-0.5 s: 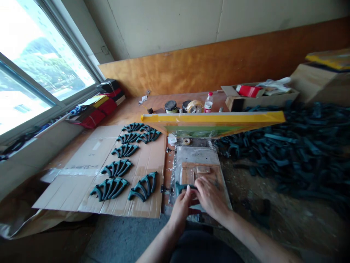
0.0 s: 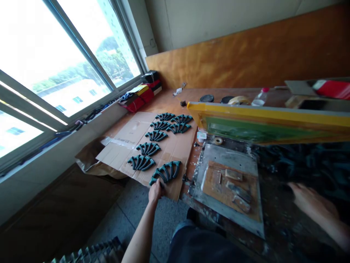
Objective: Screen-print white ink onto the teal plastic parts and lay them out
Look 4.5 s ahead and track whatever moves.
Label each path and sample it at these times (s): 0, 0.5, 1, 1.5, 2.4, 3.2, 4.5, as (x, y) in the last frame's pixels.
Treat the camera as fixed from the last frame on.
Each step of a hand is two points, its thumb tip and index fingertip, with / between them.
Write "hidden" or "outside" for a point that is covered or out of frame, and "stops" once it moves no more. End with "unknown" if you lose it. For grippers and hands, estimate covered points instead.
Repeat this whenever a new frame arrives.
screen printing frame with green mesh: (265, 123) (265, 123) (265, 123) (265, 123) (222, 182) hidden (236, 122)
small squeegee: hidden hidden hidden hidden (230, 156) (229, 171) hidden
teal plastic handle part: hidden (246, 183) (228, 179) (227, 179) hidden hidden hidden
bunch of teal plastic parts: (167, 172) (167, 171) (173, 155) (175, 137) stops
left hand: (158, 178)/(163, 188) (178, 175)/(169, 170) (181, 162)/(175, 157) (183, 142)/(178, 137) (195, 169)/(192, 161) unknown

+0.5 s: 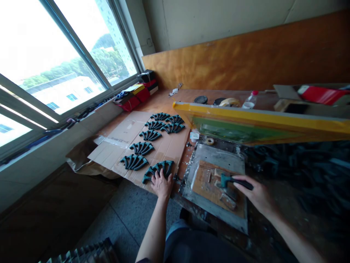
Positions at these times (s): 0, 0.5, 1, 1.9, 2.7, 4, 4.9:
screen printing frame with green mesh: (257, 124) (257, 124) (257, 124) (211, 181) hidden (227, 123) (213, 180)
small squeegee: hidden hidden hidden (220, 156) (218, 170) hidden (221, 153)
teal plastic handle part: (232, 181) (216, 178) (216, 177) hidden hidden hidden (168, 167)
bunch of teal plastic parts: (159, 170) (165, 155) (169, 137) stops
left hand: (169, 174)/(162, 170) (173, 162)/(168, 157) (176, 141)/(172, 137) (186, 168)/(184, 160) unknown
right hand: (238, 182)/(235, 178) (225, 184)/(218, 179) (219, 183)/(216, 173) (223, 160)/(222, 152) (218, 175)/(213, 168) (295, 232)/(304, 229) (247, 170)/(245, 165)

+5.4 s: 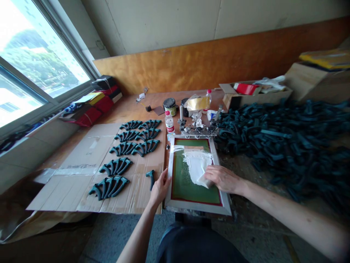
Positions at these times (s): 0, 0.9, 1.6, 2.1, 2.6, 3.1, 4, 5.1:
screen printing frame with green mesh: (195, 173) (208, 132) (203, 119) (203, 119) (203, 119) (210, 122) (196, 175) (204, 120)
small squeegee: (207, 178) (200, 121) hidden hidden hidden hidden (206, 172) hidden
teal plastic handle part: hidden (205, 171) (148, 177) (147, 180) stops
teal plastic handle part: hidden hidden hidden (249, 155) (252, 161) (201, 171) hidden (200, 169)
left hand: (169, 177)/(167, 170) (152, 131)/(164, 134) (153, 176)/(158, 186) (148, 185)/(149, 182) (148, 173)/(149, 180) (152, 122)/(164, 136) (171, 176)/(168, 169) (176, 150)/(180, 153)
right hand: (210, 175)/(207, 180) (223, 140)/(226, 137) (236, 153)/(237, 149) (255, 160)/(248, 152) (247, 160)/(246, 156) (208, 175)/(199, 170) (211, 174)/(208, 179) (206, 170)/(209, 172)

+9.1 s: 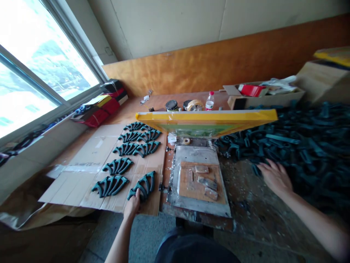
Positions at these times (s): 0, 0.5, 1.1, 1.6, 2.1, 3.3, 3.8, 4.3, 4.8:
screen printing frame with green mesh: (203, 123) (204, 124) (192, 178) (192, 179) (193, 175) (216, 122) stops
small squeegee: hidden hidden (196, 154) (198, 174) (197, 146) hidden hidden hidden hidden
teal plastic handle part: (257, 169) (197, 175) hidden hidden hidden hidden hidden hidden hidden
teal plastic handle part: hidden hidden hidden hidden hidden hidden (268, 164) (246, 164) (198, 175)
bunch of teal plastic parts: hidden hidden hidden hidden hidden (142, 189) (140, 189) (144, 165) (133, 164)
left hand: (138, 190)/(140, 202) (140, 124)/(160, 125) (165, 180)/(164, 173) (165, 181)/(164, 174) (156, 167)/(161, 164) unknown
right hand: (264, 171)/(254, 168) (202, 179)/(194, 174) (200, 159)/(197, 152) (205, 178)/(201, 180) (202, 144)/(202, 134) unknown

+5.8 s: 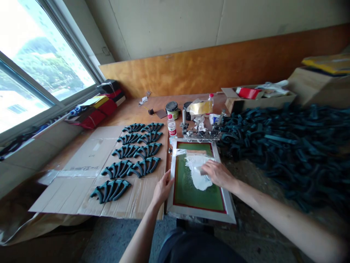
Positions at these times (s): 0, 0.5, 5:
screen printing frame with green mesh: (199, 179) (199, 180) (192, 129)
small squeegee: (202, 169) (207, 190) (201, 125)
left hand: (172, 179)/(170, 171) (173, 178)/(170, 172) (170, 146)/(169, 143)
right hand: (208, 171)/(205, 175) (212, 186)/(203, 187) unknown

